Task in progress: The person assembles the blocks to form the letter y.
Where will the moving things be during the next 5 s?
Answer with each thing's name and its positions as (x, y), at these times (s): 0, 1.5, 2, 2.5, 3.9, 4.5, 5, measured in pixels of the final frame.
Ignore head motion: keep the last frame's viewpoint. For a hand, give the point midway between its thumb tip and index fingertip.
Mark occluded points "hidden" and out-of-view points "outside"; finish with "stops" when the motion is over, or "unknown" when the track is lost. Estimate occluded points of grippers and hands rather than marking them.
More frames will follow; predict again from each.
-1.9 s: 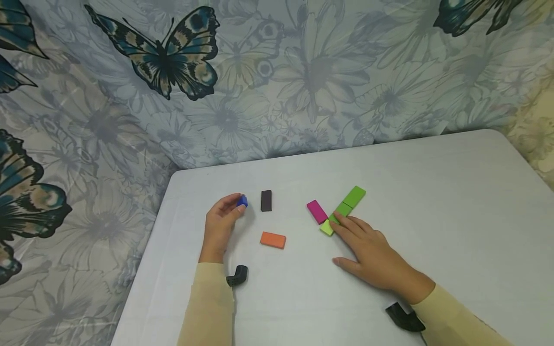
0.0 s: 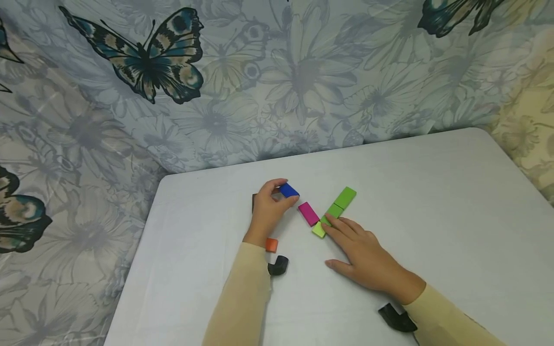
left hand: (300, 189) (299, 193) (299, 193) (303, 198) (305, 199) (300, 195) (284, 185)

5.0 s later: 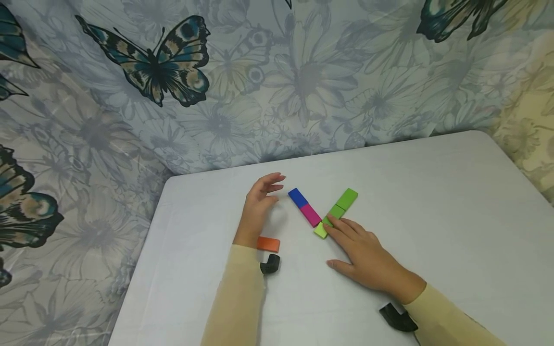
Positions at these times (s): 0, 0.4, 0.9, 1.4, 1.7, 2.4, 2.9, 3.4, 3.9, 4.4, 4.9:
orange block: (268, 244) (268, 244) (268, 244) (268, 244) (267, 244) (270, 242) (290, 241) (303, 240) (305, 241) (308, 242) (310, 243)
left hand: (286, 186) (262, 185) (261, 212) (274, 235) (275, 241) (283, 242) (302, 239) (312, 237) (306, 239) (308, 241) (311, 243)

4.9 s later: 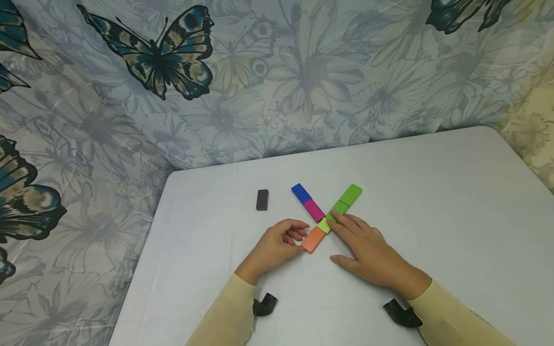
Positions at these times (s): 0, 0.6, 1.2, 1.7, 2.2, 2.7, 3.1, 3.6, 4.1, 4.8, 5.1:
left hand: (314, 239) (309, 224) (294, 212) (280, 204) (254, 197) (258, 200) (266, 198) (268, 200) (271, 203) stops

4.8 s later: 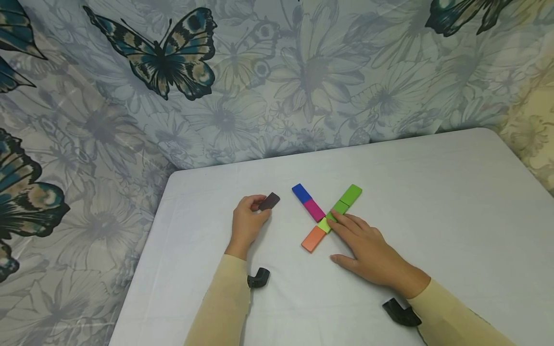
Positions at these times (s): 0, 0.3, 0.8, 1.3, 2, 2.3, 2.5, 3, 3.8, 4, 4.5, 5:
dark brown block: (269, 203) (269, 204) (270, 204) (275, 206) (285, 227) (288, 243) (288, 250) (295, 257) (298, 259) stops
left hand: (275, 204) (275, 205) (276, 206) (281, 208) (291, 230) (293, 245) (293, 252) (299, 261) (302, 263) stops

